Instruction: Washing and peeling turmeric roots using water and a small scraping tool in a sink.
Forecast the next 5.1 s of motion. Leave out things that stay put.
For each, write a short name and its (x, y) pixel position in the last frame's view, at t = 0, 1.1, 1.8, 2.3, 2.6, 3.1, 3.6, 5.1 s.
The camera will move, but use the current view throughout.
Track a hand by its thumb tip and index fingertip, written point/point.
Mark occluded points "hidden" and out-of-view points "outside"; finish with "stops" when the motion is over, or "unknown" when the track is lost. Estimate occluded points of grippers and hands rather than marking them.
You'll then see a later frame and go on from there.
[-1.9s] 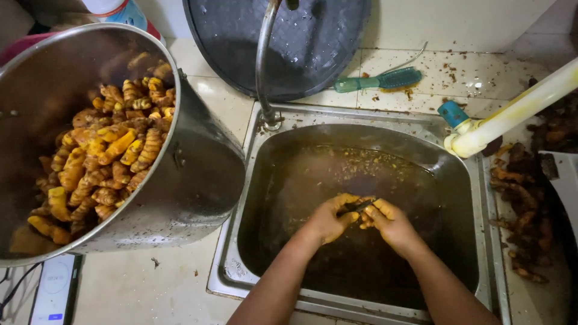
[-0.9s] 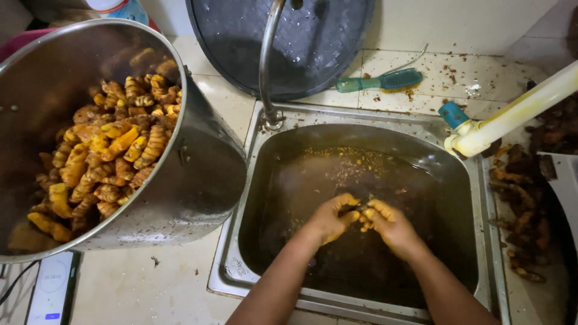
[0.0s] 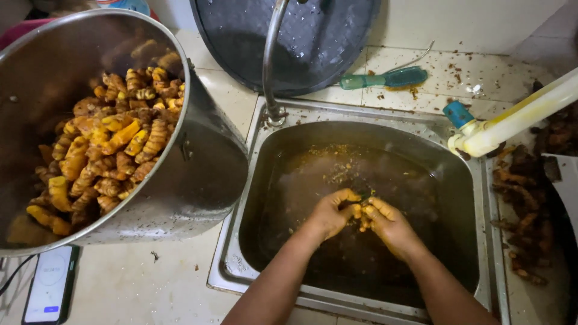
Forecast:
small dark scraping knife: (353, 201) (350, 206) (350, 207) (358, 205) (360, 207) (330, 195) (361, 205) (367, 209)
knobby turmeric root: (364, 214) (365, 216) (366, 217) (370, 206) (371, 204) (369, 207) (373, 208) (370, 226)
left hand: (359, 205)/(360, 198) (358, 210)/(358, 200) (358, 213)/(359, 204) (361, 212)/(365, 191) (363, 213)/(369, 197) (332, 203)/(331, 189) (366, 212)/(370, 194) (369, 218)/(368, 204)
right hand: (369, 208)/(361, 205) (367, 214)/(361, 208) (368, 214)/(362, 208) (369, 208)/(368, 196) (369, 207)/(372, 196) (370, 205)/(367, 195) (378, 202)/(371, 193) (371, 203)/(366, 210)

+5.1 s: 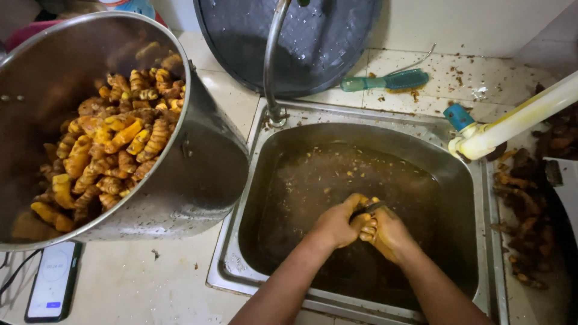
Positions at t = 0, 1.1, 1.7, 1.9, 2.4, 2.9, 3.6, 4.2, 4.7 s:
small dark scraping knife: (365, 209) (368, 207) (369, 213) (366, 211) (359, 209) (346, 201) (360, 209) stops
knobby turmeric root: (368, 227) (366, 227) (369, 224) (368, 224) (369, 213) (362, 215) (370, 207) (371, 207) (372, 203)
left hand: (367, 218)/(366, 204) (366, 219)/(365, 211) (364, 222)/(364, 207) (365, 219)/(363, 208) (366, 217)/(366, 200) (357, 202)/(355, 200) (365, 215)/(367, 194) (361, 209)/(362, 201) (364, 213)/(367, 200)
right hand: (370, 204)/(365, 210) (370, 205)/(366, 208) (371, 203)/(368, 210) (371, 202)/(366, 208) (376, 205)/(369, 206) (367, 205)/(358, 207) (374, 205)/(370, 193) (373, 204)/(371, 196) (378, 202)/(375, 191)

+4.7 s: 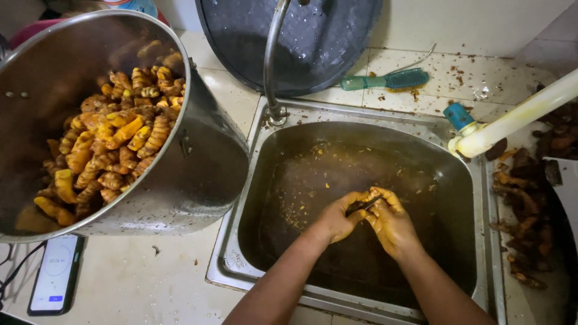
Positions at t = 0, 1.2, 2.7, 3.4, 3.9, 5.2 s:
knobby turmeric root: (373, 201) (365, 212) (368, 208) (376, 198) (375, 201) (366, 211)
left hand: (364, 212)/(367, 199) (359, 210)/(362, 199) (360, 200)/(364, 195) (369, 212)/(373, 192) (364, 208)/(367, 200) (362, 205)/(364, 198)
right hand: (378, 201)/(375, 190) (370, 206)/(365, 201) (373, 206)/(368, 196) (377, 203)/(377, 191) (374, 204)/(373, 199) (367, 212)/(363, 204)

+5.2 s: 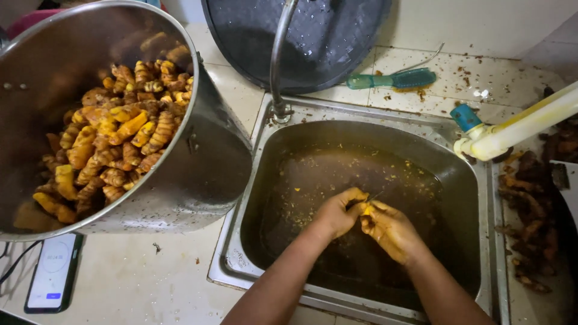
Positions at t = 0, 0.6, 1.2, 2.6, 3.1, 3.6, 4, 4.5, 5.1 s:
knobby turmeric root: (368, 211) (376, 199) (373, 209) (369, 204) (375, 205) (378, 200) stops
left hand: (365, 205)/(367, 198) (366, 220)/(368, 195) (364, 211)/(368, 200) (363, 202)/(365, 194) (364, 213)/(368, 191) (365, 217)/(373, 196) (365, 213)/(368, 199) stops
right hand: (370, 212)/(365, 204) (379, 202)/(375, 187) (375, 207)/(372, 199) (374, 205)/(371, 194) (380, 201)/(378, 191) (378, 201)/(378, 184) (380, 198)/(381, 189) (381, 200)/(379, 190) (376, 203)/(373, 192)

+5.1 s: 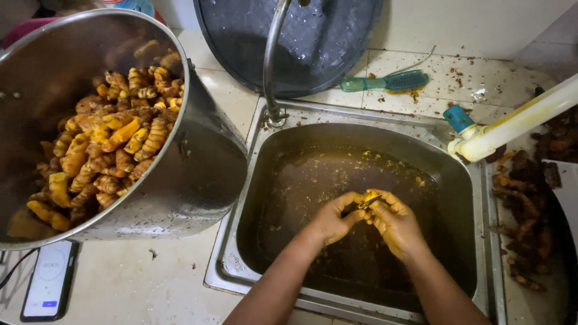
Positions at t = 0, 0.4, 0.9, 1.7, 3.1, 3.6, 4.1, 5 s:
small dark scraping knife: (359, 206) (359, 206) (352, 201) (359, 205) (345, 220) (364, 209) (362, 206) (356, 199)
left hand: (362, 213)/(363, 202) (363, 213)/(363, 205) (362, 200)/(364, 196) (363, 212)/(366, 200) (358, 197)/(358, 196) (369, 215)/(376, 194) (368, 212)/(372, 200) (363, 204)/(364, 193)
right hand: (373, 203)/(369, 192) (373, 204)/(370, 194) (375, 203)/(372, 189) (376, 204)/(371, 188) (372, 202)/(367, 188) (386, 199)/(385, 184) (378, 202)/(377, 189) (372, 206)/(373, 195)

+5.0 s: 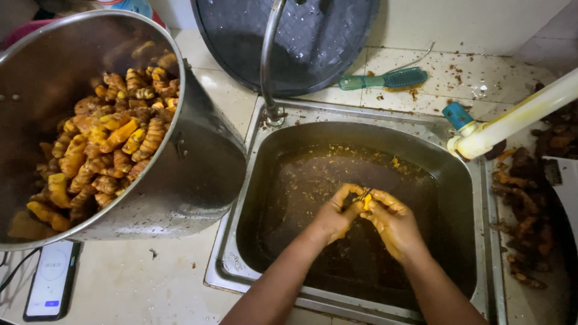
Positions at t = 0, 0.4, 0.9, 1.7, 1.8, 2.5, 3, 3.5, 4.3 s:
left hand: (361, 203)/(363, 192) (358, 201)/(359, 192) (366, 214)/(371, 195) (362, 212)/(365, 198) (362, 212)/(366, 198) (362, 208)/(366, 197) (365, 211)/(368, 193) (362, 213)/(368, 199) (339, 217)/(332, 193)
right hand: (371, 205)/(372, 194) (371, 206)/(369, 193) (376, 201)/(374, 184) (372, 203)/(370, 189) (372, 203)/(370, 189) (370, 205)/(368, 191) (377, 204)/(369, 189) (375, 204)/(371, 193) (94, 102)/(7, 48)

